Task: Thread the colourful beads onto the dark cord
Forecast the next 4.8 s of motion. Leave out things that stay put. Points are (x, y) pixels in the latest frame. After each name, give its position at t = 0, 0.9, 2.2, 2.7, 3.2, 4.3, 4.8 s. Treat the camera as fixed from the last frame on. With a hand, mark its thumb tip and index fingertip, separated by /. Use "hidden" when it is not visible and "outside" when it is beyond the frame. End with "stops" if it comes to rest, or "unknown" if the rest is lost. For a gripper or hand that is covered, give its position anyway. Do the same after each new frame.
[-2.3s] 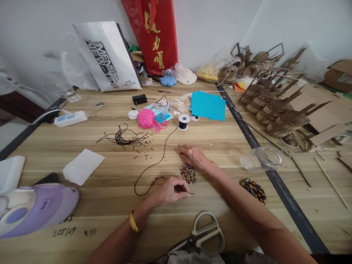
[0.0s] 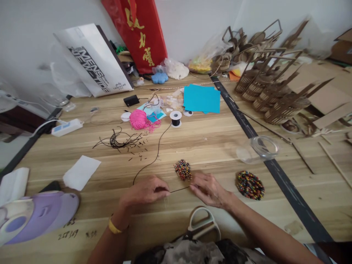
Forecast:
dark cord with threaded beads: (135, 178) (155, 186) (147, 184) (148, 185) (147, 190) (143, 186) (144, 186)
left hand: (170, 195)/(169, 199) (144, 187)/(141, 188) (132, 169)/(132, 174) (130, 171)/(131, 172) (129, 174)/(128, 177) (179, 194)/(184, 183) (183, 194)/(182, 196)
right hand: (192, 187)/(195, 193) (191, 191)/(196, 197) (192, 192)/(197, 200) (191, 204)/(192, 208) (190, 207)/(193, 212) (186, 195)/(188, 201) (186, 193)/(190, 198)

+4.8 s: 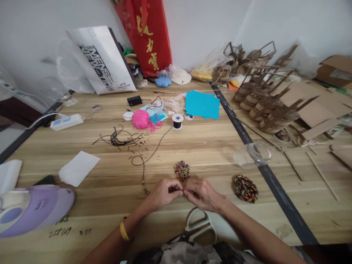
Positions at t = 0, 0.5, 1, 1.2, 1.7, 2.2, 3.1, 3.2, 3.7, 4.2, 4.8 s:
dark cord with threaded beads: (144, 184) (143, 184) (143, 185) (143, 184) (143, 186) (143, 185) (143, 186) (143, 186) (143, 186) (143, 186) (145, 191)
left hand: (182, 194)/(181, 196) (179, 185)/(175, 187) (180, 184)/(176, 187) (179, 184)/(177, 187) (188, 194)/(189, 197) (184, 187)/(187, 190) (184, 189)/(187, 191) (185, 190)/(187, 192) (185, 188)/(183, 191) (185, 189)/(185, 191) (193, 211)/(192, 213)
right hand: (185, 192)/(189, 198) (194, 180)/(193, 178) (192, 180)/(191, 178) (191, 178)/(190, 178) (192, 180)/(191, 179) (192, 179)/(190, 179) (193, 178)/(191, 181) (194, 179)/(192, 181) (191, 185)/(193, 185) (190, 190)/(191, 188) (191, 196)/(193, 193)

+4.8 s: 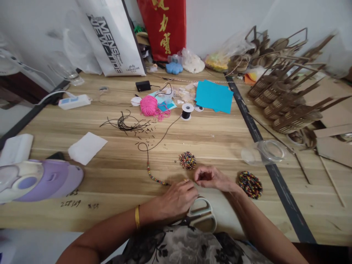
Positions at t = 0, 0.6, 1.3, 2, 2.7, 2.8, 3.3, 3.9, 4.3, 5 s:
dark cord with threaded beads: (151, 176) (150, 174) (150, 164) (149, 171) stops
left hand: (196, 199)/(194, 200) (191, 184)/(191, 186) (183, 171)/(179, 172) (188, 181)/(189, 184) (189, 181)/(189, 183) (189, 181)/(189, 183) (188, 180)/(189, 182) (188, 180)/(189, 182) (189, 181)/(190, 181) (192, 183)/(184, 177)

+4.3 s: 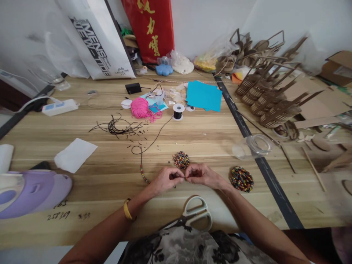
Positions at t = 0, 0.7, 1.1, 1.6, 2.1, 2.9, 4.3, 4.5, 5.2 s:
left hand: (183, 180)/(184, 180) (185, 183)/(178, 177) (185, 178)/(184, 180) (185, 183)/(181, 184) stops
right hand: (187, 182)/(187, 180) (191, 182)/(189, 179) (196, 180)/(194, 178) (197, 178)/(194, 176) (195, 181)/(192, 179) (193, 182)/(191, 180) (187, 182)/(188, 180) stops

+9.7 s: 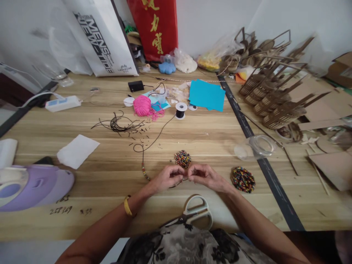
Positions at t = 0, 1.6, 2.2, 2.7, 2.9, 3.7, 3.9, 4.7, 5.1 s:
left hand: (186, 179)/(186, 179) (185, 183)/(181, 183) (184, 182)/(182, 183) (185, 181)/(181, 183) (185, 182)/(181, 183) (179, 190)/(182, 194) (178, 190)/(182, 194) (182, 177)/(179, 177) (181, 177)/(180, 177)

